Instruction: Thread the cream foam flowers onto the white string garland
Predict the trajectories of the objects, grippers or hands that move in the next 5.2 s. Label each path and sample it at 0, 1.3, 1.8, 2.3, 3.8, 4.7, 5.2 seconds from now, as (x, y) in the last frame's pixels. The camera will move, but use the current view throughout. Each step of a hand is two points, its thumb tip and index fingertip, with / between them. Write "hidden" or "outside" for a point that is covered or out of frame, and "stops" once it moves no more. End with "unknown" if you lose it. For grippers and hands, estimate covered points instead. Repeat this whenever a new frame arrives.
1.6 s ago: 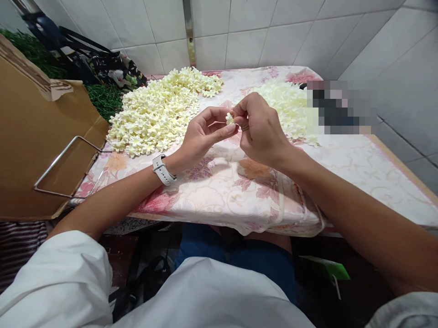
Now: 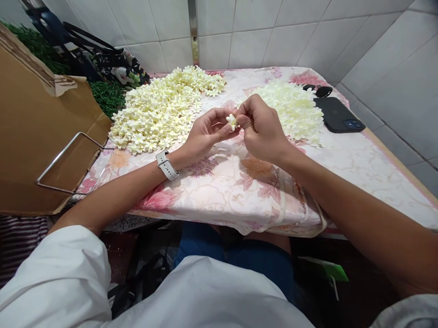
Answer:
cream foam flower: (232, 121) (232, 122) (229, 118) (232, 126) (223, 123) (229, 118) (229, 116)
left hand: (242, 128)/(235, 118) (240, 127)/(231, 118) (237, 123)/(228, 114) (239, 125)/(231, 121) (221, 117)/(223, 117) (226, 116)/(226, 115) (228, 115)/(220, 121)
right hand: (230, 114)/(239, 120) (225, 121)/(238, 125) (227, 122)/(231, 122) (227, 125)/(238, 128) (244, 115)/(246, 111) (228, 128)/(224, 115) (231, 123)/(225, 114)

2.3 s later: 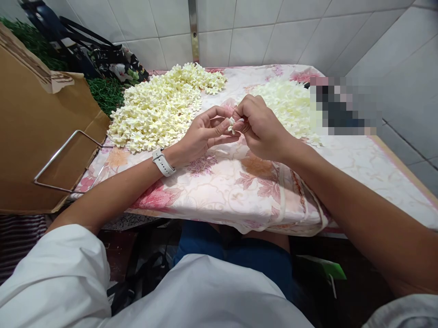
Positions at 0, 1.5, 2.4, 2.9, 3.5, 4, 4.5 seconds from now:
cream foam flower: (231, 124) (222, 121) (229, 116) (229, 114) (231, 115) (230, 115) (231, 119)
left hand: (239, 123)/(231, 119) (221, 115)/(222, 116) (226, 114)/(226, 113) (228, 113)/(220, 119) (239, 117)/(225, 120) (238, 116)/(225, 123) (240, 118)/(225, 124)
right hand: (226, 123)/(238, 127) (244, 113)/(247, 109) (228, 126)/(224, 113) (231, 122)/(225, 112) (237, 112)/(228, 108) stops

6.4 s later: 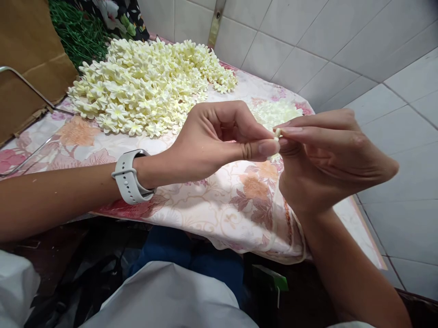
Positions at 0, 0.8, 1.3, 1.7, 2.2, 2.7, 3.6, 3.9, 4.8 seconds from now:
cream foam flower: (277, 137) (261, 134) (262, 139) (258, 133) (253, 129) (247, 131) (248, 142) (244, 139) (270, 126)
left hand: (320, 157)/(262, 147) (291, 124)/(254, 128) (307, 134)/(254, 135) (300, 119)/(250, 128) (279, 121)/(256, 134) (280, 126)/(238, 134) (284, 135)/(236, 145) (273, 129)/(229, 139) (272, 147)/(278, 125)
right hand: (265, 148)/(282, 133) (246, 147)/(262, 125) (256, 160)/(268, 143) (258, 152)/(259, 127) (247, 134)/(252, 139) (237, 136)/(242, 127) (236, 141)/(235, 142) (235, 139)/(234, 139) (266, 134)/(274, 131)

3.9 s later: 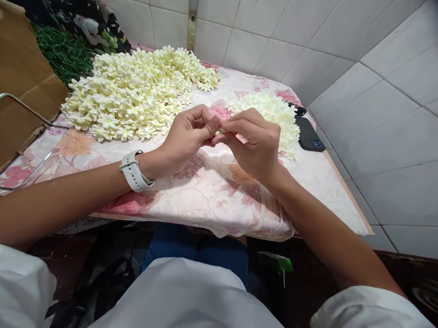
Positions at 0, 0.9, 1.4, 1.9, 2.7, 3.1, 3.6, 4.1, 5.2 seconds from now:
cream foam flower: (221, 130) (236, 116) (231, 125) (230, 125) (235, 123) (235, 123) (233, 126) stops
left hand: (237, 118)/(209, 133) (241, 134)/(243, 115) (237, 135)/(244, 123) (236, 136)/(242, 122) (234, 136)/(245, 114) (234, 136)/(244, 118) (234, 136)/(244, 118) (235, 137)/(245, 121) (236, 140)/(233, 127)
right hand: (215, 132)/(214, 132) (232, 123)/(240, 120) (228, 129)/(234, 126) (232, 125)/(233, 127) (240, 119)/(228, 132) (242, 120)/(229, 134) (240, 122)/(227, 133) (237, 124)/(230, 136) (233, 124)/(230, 137)

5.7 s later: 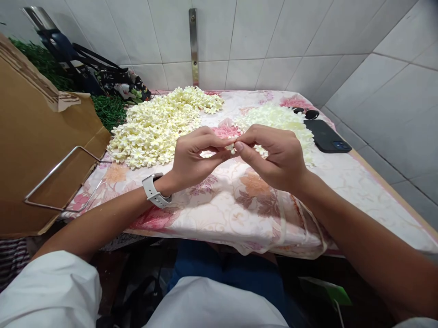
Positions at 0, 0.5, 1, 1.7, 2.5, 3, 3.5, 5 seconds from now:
left hand: (240, 163)/(237, 145) (241, 163)/(237, 147) (238, 157)/(239, 149) (242, 172)/(251, 144) (234, 149)/(242, 142) (236, 153)/(241, 144) (234, 147)/(241, 142) (226, 158)/(237, 152)
right hand: (236, 146)/(234, 157) (234, 147)/(233, 158) (235, 147)/(238, 160) (235, 156)/(242, 160) (235, 153)/(237, 146) (227, 162)/(238, 148) (231, 156)/(234, 151) (230, 161)/(242, 158)

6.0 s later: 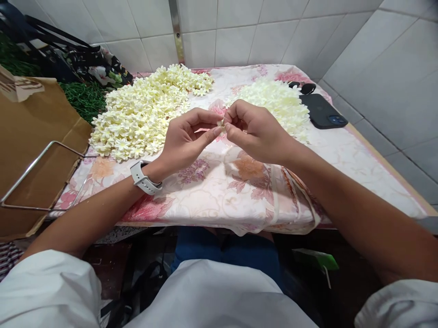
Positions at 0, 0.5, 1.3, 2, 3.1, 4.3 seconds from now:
cream foam flower: (222, 125) (220, 134) (216, 129) (214, 132) (217, 116) (220, 126)
left hand: (225, 135)/(224, 122) (217, 142)/(220, 131) (219, 138)/(211, 129) (219, 131)/(211, 126) (225, 126)/(218, 110) (221, 134)/(225, 113)
right hand: (223, 132)/(230, 130) (224, 138)/(229, 137) (220, 136)/(224, 135) (244, 101)/(250, 103) (211, 130)/(221, 127) (211, 143)/(225, 132)

